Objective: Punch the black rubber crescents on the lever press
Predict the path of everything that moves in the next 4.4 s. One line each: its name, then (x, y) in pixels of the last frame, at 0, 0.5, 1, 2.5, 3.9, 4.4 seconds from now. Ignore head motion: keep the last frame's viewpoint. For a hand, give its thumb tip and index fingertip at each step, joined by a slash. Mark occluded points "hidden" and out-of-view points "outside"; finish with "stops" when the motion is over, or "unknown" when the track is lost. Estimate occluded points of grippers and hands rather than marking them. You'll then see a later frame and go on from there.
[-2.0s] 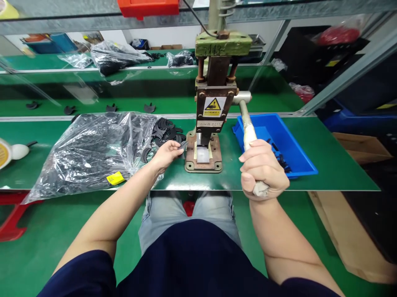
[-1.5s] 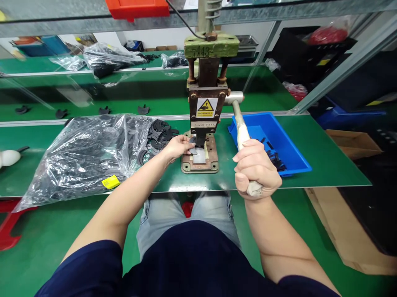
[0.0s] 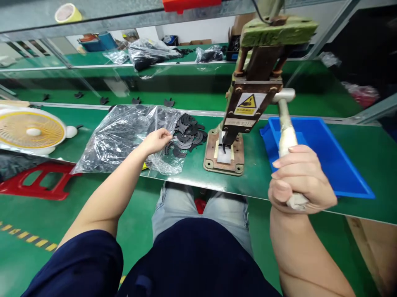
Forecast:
tape-wrapped press lever: (288, 142) (286, 141) (288, 142) (347, 124) outside outside
black rubber crescent: (224, 146) (224, 146) (224, 146) (223, 146) (208, 164) (207, 169)
black rubber crescent: hidden (167, 145) (180, 136) (217, 145) (204, 162) (207, 161)
left hand: (174, 139)/(171, 140) (170, 149)/(165, 144) (184, 138)/(180, 144) (221, 145)/(217, 146) (211, 161)/(201, 163) (215, 162)/(210, 159)
right hand: (272, 178)/(278, 185) (270, 178)/(278, 186) (273, 179)/(277, 186) (354, 143)/(395, 112) (214, 169)/(214, 167) (216, 169)/(214, 165)

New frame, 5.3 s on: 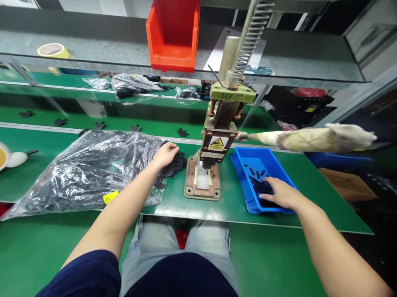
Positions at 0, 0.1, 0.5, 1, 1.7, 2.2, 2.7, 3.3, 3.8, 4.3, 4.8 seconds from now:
tape-wrapped press lever: (304, 139) (304, 139) (304, 139) (304, 139) (304, 139) (304, 139) (295, 153) (247, 175) stops
small black clip: hidden hidden hidden (249, 182) (200, 200) (195, 181) (202, 172) hidden hidden hidden hidden
left hand: (178, 149)/(177, 148) (177, 157)/(175, 156) (164, 190)/(165, 184) (179, 189)/(179, 180) (197, 207)/(199, 203) (195, 180)/(192, 177) (198, 172)/(200, 173) (166, 168)/(170, 165) (164, 182)/(167, 173) (162, 179)/(168, 171) (162, 183)/(162, 180)
right hand: (261, 195)/(261, 182) (259, 198)/(259, 183) (251, 181)/(260, 182) (245, 189)/(252, 197) (203, 203)/(204, 202) (242, 172)/(234, 168) (282, 152)/(270, 141) (235, 206)/(238, 207) (239, 201)/(240, 205) (240, 201)/(240, 203) (237, 202)/(240, 204)

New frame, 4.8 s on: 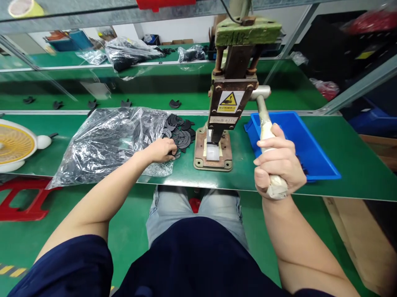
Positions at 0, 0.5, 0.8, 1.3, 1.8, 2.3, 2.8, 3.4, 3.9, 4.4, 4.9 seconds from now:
black rubber crescent: (176, 153) (169, 153) (170, 155) (195, 147) (207, 144) (207, 144) (210, 145) stops
black rubber crescent: hidden hidden hidden hidden hidden hidden hidden (187, 140) (188, 139) (199, 142) (205, 142)
left hand: (173, 158)/(173, 154) (170, 160)/(168, 150) (169, 162)/(166, 158) (196, 149)/(186, 150) (213, 140)/(204, 142) (215, 142)/(204, 142) (215, 139)/(208, 140) (189, 147)/(185, 141) (189, 148)/(186, 145) (202, 139)/(197, 142) (208, 142)/(202, 142)

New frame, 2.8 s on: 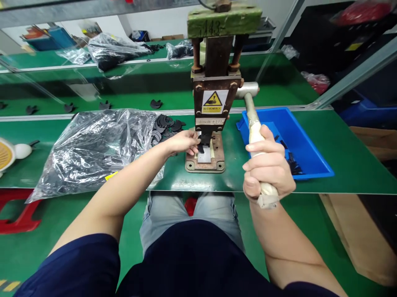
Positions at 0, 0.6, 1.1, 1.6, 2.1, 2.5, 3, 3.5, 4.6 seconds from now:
tape-wrapped press lever: (256, 137) (255, 139) (254, 138) (251, 138) (250, 137) (250, 135) (336, 50) (359, 47) (359, 47)
black rubber crescent: (200, 146) (202, 145) (202, 145) (202, 145) (202, 145) (202, 145) (197, 145) (190, 164) (191, 168)
black rubber crescent: hidden (178, 141) (178, 140) (189, 143) (195, 143) (195, 143) (190, 146) (182, 164) (189, 163)
left hand: (205, 140)/(198, 141) (180, 148)/(176, 142) (180, 149)/(177, 146) (192, 140)/(187, 143) (198, 143)/(192, 143) (200, 144)/(194, 144) (197, 142)/(186, 146) (185, 161)/(177, 163) (193, 167)/(178, 175)
right hand: (246, 177)/(248, 177) (243, 174)/(247, 176) (246, 173)/(247, 175) (247, 175)/(246, 175) (246, 174)/(247, 176) (246, 174)/(248, 176) (295, 104)/(360, 37) (194, 166)/(195, 160) (195, 173)/(193, 170)

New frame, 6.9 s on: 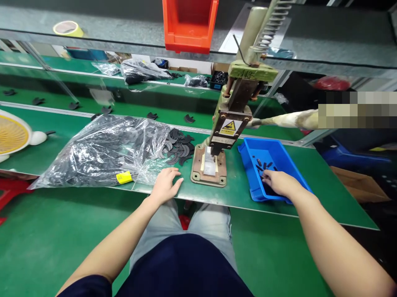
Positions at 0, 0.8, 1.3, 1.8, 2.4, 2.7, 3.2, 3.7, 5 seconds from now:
tape-wrapped press lever: (316, 119) (316, 119) (316, 119) (316, 119) (316, 119) (334, 118) (285, 157) (260, 159) (262, 162)
black rubber crescent: hidden hidden hidden hidden hidden hidden hidden (169, 147) (200, 154)
small black clip: (262, 175) (222, 186) (222, 189) (219, 188) (213, 172) (207, 160) (210, 160) hidden hidden
left hand: (182, 179)/(182, 176) (221, 196)/(223, 186) (220, 199)/(219, 190) (228, 195)/(214, 190) (211, 172)/(206, 170) (201, 159)/(203, 159) (205, 160)/(209, 161) (170, 152)/(171, 151) (203, 158)/(193, 155)
right hand: (263, 180)/(264, 180) (228, 188)/(229, 188) (228, 191)/(224, 188) (219, 193)/(215, 188) (226, 179)/(221, 166) outside/(396, 96) (272, 175)/(278, 182) (248, 187)/(253, 193) (250, 187)/(254, 193)

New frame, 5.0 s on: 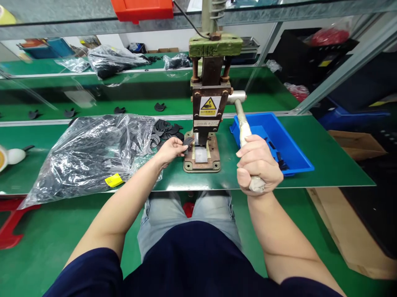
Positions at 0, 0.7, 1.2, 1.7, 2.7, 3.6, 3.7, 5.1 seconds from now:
tape-wrapped press lever: (246, 139) (247, 137) (245, 137) (246, 137) (245, 135) (245, 134) (245, 134) (289, 76)
black rubber crescent: (187, 142) (196, 146) (198, 146) (198, 146) (198, 146) (198, 146) (198, 146) (199, 163)
black rubber crescent: hidden hidden (174, 150) (177, 154) (194, 148) (192, 143) (193, 142) (182, 164)
left hand: (191, 146)/(181, 144) (203, 146)/(195, 144) (174, 140)/(172, 140) (174, 159)/(172, 157) (199, 142)/(191, 147) (196, 143)/(188, 145) (197, 143)/(187, 144) (189, 162)/(178, 165)
right hand: (237, 169)/(243, 175) (238, 170)/(242, 175) (238, 168)/(243, 173) (237, 168)/(243, 174) (239, 167)/(242, 173) (237, 167)/(242, 173) (238, 167)/(243, 173) (184, 167)/(190, 165)

